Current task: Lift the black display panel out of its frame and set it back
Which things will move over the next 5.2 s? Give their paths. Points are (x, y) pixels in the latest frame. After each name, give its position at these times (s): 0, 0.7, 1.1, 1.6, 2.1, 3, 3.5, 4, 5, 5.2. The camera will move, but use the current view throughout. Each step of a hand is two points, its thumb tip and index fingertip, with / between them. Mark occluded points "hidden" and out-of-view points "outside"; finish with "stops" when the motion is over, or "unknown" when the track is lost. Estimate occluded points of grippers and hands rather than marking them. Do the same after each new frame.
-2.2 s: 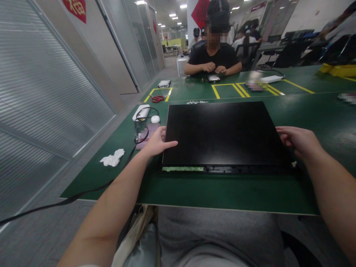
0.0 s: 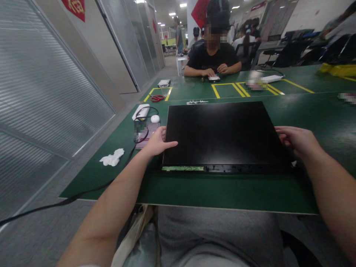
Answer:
black display panel: (220, 131) (220, 132) (220, 132) (220, 132) (220, 132) (220, 132) (220, 133) (219, 133) (217, 138) (215, 139)
right hand: (277, 132)/(273, 129) (278, 131)/(274, 129) (277, 131)/(274, 129) (278, 131)/(274, 128) (278, 131)/(274, 128) (277, 131)/(274, 129) (277, 132)/(273, 129) (276, 132)/(272, 130) (271, 134)/(268, 135) (270, 134)/(267, 135)

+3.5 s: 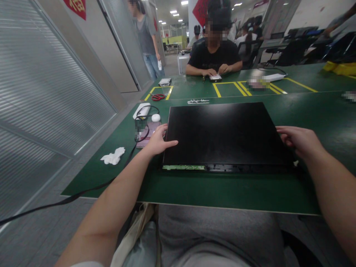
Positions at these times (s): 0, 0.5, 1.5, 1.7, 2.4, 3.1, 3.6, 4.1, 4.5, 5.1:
black display panel: (221, 132) (221, 132) (218, 137) stops
black display frame with green circuit strip: (221, 144) (221, 144) (221, 144) (221, 144) (218, 139) stops
right hand: (279, 131)/(276, 128) (278, 132)/(274, 130) (273, 134)/(270, 134) stops

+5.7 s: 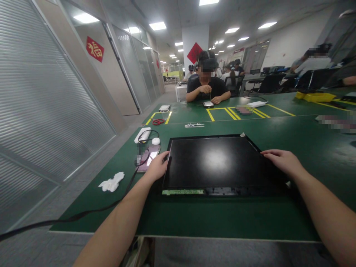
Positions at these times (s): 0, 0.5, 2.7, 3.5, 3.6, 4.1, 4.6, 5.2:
black display panel: (214, 160) (213, 157) (213, 156) (215, 152) (216, 151) (220, 147) (227, 148) hidden
left hand: (168, 161)/(171, 152) (169, 154)/(166, 145) (176, 158)/(173, 150) (176, 157)/(174, 144) (175, 156)/(173, 144) (172, 155)/(170, 143) (174, 155)/(175, 149) (177, 164)/(178, 159)

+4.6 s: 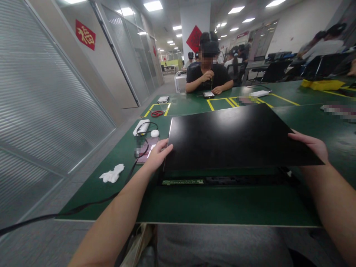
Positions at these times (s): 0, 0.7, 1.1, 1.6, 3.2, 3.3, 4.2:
black display panel: (228, 138) hidden hidden (304, 126) hidden (269, 121) (208, 139)
left hand: (173, 146)/(174, 140) (176, 155)/(178, 150) (177, 157)/(180, 152) (178, 158)/(180, 153) (176, 155)/(178, 149) (174, 150)/(175, 145) (161, 141)/(162, 134)

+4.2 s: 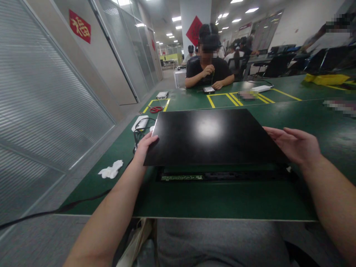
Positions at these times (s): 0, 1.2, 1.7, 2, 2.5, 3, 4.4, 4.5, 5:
black display panel: (207, 135) (210, 141) (213, 143) (213, 145) stops
left hand: (160, 137)/(161, 130) (168, 140)/(164, 135) (173, 144)/(167, 140) stops
right hand: (286, 129)/(264, 128) (277, 132)/(268, 130) (279, 132)/(272, 131) unknown

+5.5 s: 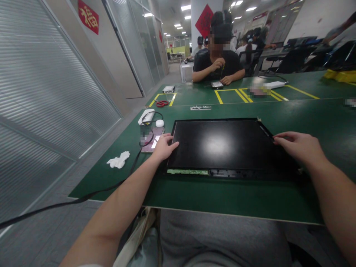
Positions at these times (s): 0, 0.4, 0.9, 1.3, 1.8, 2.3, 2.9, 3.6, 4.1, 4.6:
left hand: (178, 144)/(176, 139) (179, 143)/(175, 139) (179, 144)/(176, 139) (179, 144)/(176, 139) (178, 144)/(176, 138) (179, 145)/(176, 134) (174, 143)/(174, 134) (172, 140)/(175, 128) (173, 141)/(174, 132) (176, 136)/(172, 130)
right hand: (277, 139)/(275, 140) (279, 139)/(277, 139) (280, 138)/(277, 139) (281, 139)/(277, 139) (280, 138)/(278, 139) (287, 139)/(284, 140) (279, 143)/(278, 144) stops

